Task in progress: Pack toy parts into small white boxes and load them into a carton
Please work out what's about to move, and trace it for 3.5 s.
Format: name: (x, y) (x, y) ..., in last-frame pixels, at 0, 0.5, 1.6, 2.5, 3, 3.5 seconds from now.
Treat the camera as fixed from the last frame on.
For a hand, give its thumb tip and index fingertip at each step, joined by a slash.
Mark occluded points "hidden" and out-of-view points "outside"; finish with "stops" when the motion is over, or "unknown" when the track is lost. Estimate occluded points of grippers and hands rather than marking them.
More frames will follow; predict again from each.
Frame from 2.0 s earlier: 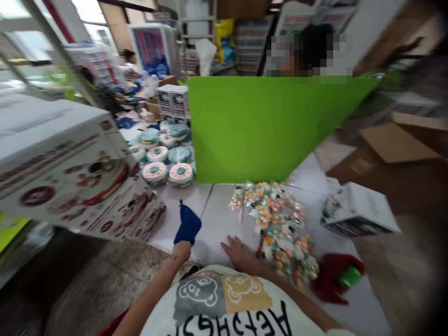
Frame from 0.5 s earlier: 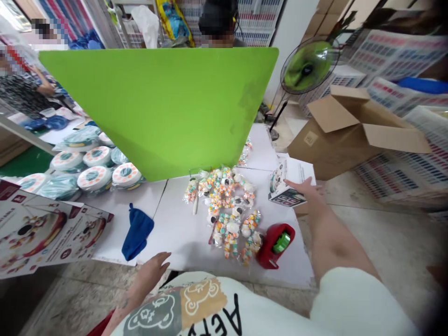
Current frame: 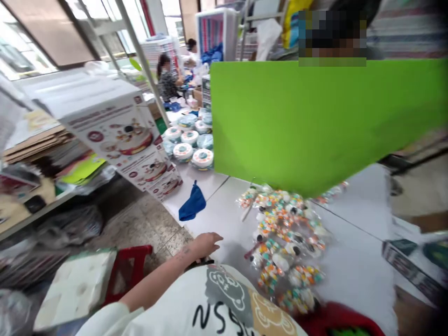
white printed toy box: hidden (230, 203) (222, 200) (221, 200) (221, 201) (215, 200)
left hand: (219, 248)/(225, 239) (228, 219)/(219, 198) (227, 216)/(213, 194) (227, 219)/(218, 191) (227, 217)/(221, 188) (199, 183)/(203, 171)

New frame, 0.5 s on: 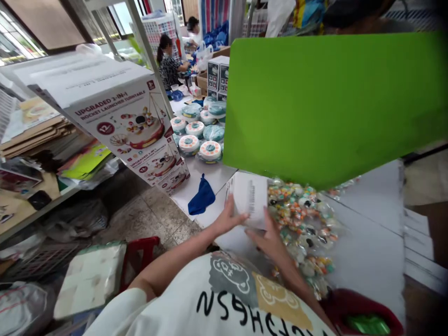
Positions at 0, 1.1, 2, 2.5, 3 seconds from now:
white printed toy box: (249, 199) (237, 195) (235, 195) (235, 196) (231, 195)
left hand: (246, 215)/(234, 193) (242, 211)/(226, 189) (241, 214)/(230, 185) (241, 212)/(233, 182) (215, 178)/(217, 165)

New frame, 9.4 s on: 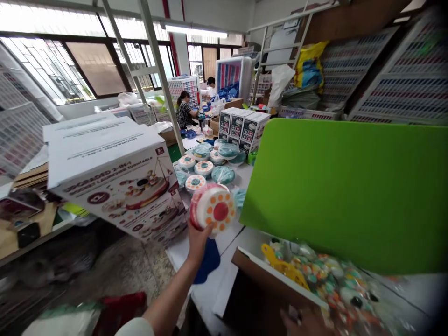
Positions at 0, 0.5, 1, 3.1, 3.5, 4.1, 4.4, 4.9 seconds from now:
white printed toy box: (270, 299) (264, 316) (259, 333) outside (254, 332) outside outside outside
red and white round toy base: (213, 209) outside outside hidden hidden hidden hidden hidden
yellow plastic basket: (283, 268) hidden hidden outside outside outside outside outside
clear bag of colorful toy parts: hidden hidden hidden outside outside outside (230, 330) (231, 315)
left hand: (211, 220)/(197, 215) outside/(217, 301) outside/(252, 287) outside outside outside outside outside

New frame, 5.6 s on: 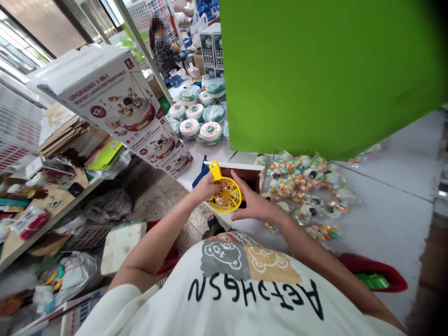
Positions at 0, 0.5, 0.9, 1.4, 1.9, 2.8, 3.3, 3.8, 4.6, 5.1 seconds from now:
white printed toy box: (239, 185) (234, 190) (230, 190) (230, 188) (231, 188) (228, 190) (228, 190) (227, 190) (227, 191) (231, 187)
yellow plastic basket: (225, 193) (244, 205) (241, 203) (239, 195) (233, 196) (239, 196) (239, 196) hidden hidden hidden
left hand: (226, 187)/(229, 179) (228, 215)/(238, 198) (222, 207)/(231, 200) (216, 200)/(219, 201) (220, 190)/(225, 179) (203, 190)/(198, 182) (209, 190)/(208, 181) (210, 188)/(211, 179) (217, 210)/(222, 193) (231, 209)/(234, 194)
right hand: (229, 216)/(232, 172) (250, 220)/(251, 215) (245, 212)/(248, 207) (239, 194)/(233, 188) (239, 203)/(229, 189) unknown

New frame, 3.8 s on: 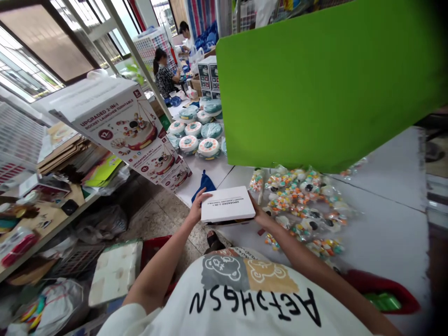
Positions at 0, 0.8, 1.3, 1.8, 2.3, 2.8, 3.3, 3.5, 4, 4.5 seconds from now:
left hand: (210, 203)/(211, 195) (218, 227)/(222, 209) (232, 226)/(234, 210) (233, 217)/(239, 210) (236, 219)/(239, 211) (236, 218)/(238, 213) (235, 217)/(239, 211) (234, 216)/(238, 206) (234, 217)/(237, 205) (233, 217)/(239, 208)
right hand: (244, 208)/(242, 193) (248, 218)/(238, 208) (247, 216)/(240, 208) (288, 240)/(286, 234) (354, 302)/(352, 308) (336, 308)/(332, 315) (287, 281)/(292, 291) (248, 239)/(250, 243) (239, 217)/(241, 221) (239, 215)/(242, 220)

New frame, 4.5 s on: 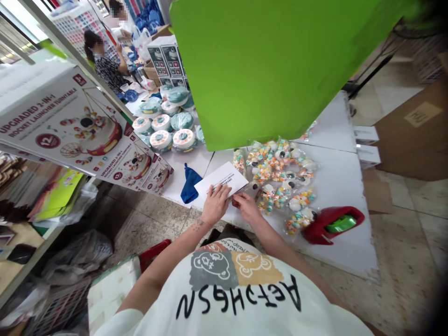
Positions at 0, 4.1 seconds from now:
right hand: (233, 195)/(236, 199) (194, 187)/(186, 181)

